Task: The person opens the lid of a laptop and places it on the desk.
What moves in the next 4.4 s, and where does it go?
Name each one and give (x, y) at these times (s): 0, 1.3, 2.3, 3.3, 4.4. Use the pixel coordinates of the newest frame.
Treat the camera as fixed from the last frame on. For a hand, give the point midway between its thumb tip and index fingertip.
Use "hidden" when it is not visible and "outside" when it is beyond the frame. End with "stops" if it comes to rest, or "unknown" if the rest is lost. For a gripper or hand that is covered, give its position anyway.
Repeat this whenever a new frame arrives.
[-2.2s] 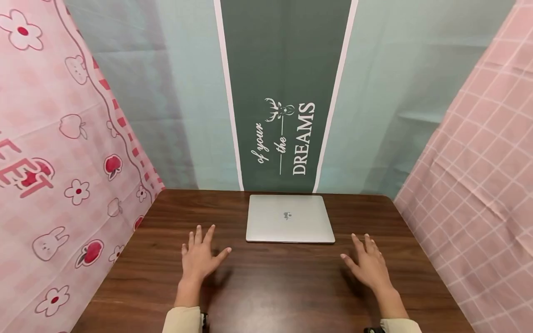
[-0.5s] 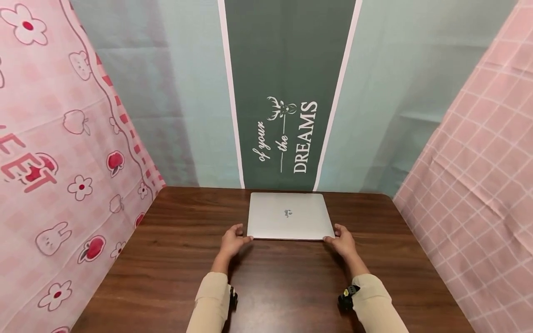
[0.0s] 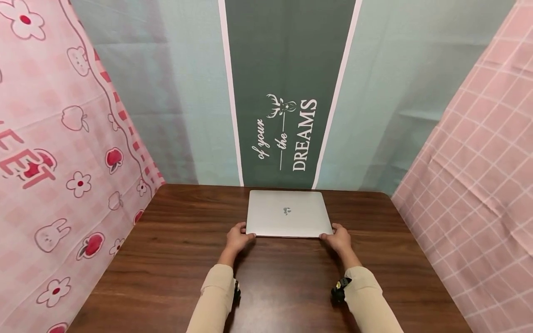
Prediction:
silver laptop: (288, 214) (287, 217) (283, 226) (280, 232) (277, 242)
left hand: (254, 231) (252, 236) (246, 246) (243, 254) (237, 264)
right hand: (335, 232) (333, 239) (332, 251) (332, 257) (330, 272)

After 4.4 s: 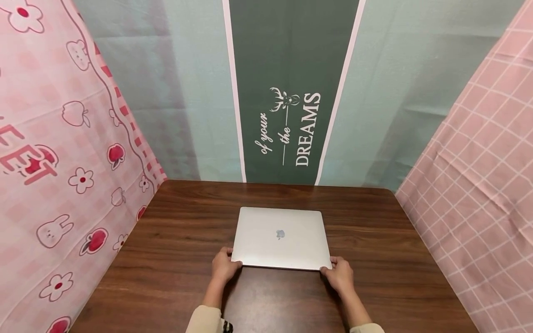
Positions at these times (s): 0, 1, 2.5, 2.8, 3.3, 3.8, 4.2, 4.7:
right hand: (334, 268) (336, 273) (292, 267) (288, 268) (289, 270) (287, 267) (288, 267) (289, 262)

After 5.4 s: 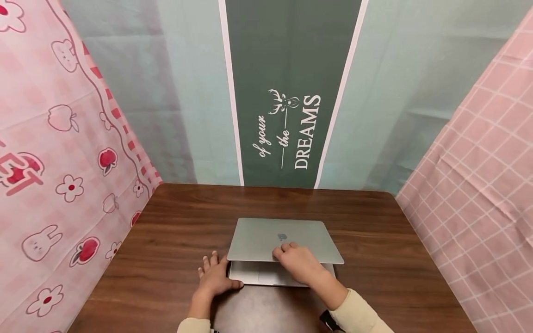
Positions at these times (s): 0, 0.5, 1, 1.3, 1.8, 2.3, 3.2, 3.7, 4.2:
silver laptop: (283, 248) (283, 247) (282, 246) (282, 245) (282, 244) (284, 240) (283, 234) (283, 232) (283, 229)
right hand: (288, 261) (288, 257) (289, 246) (290, 240) (292, 225) (293, 211) (291, 193) (291, 185) (288, 178)

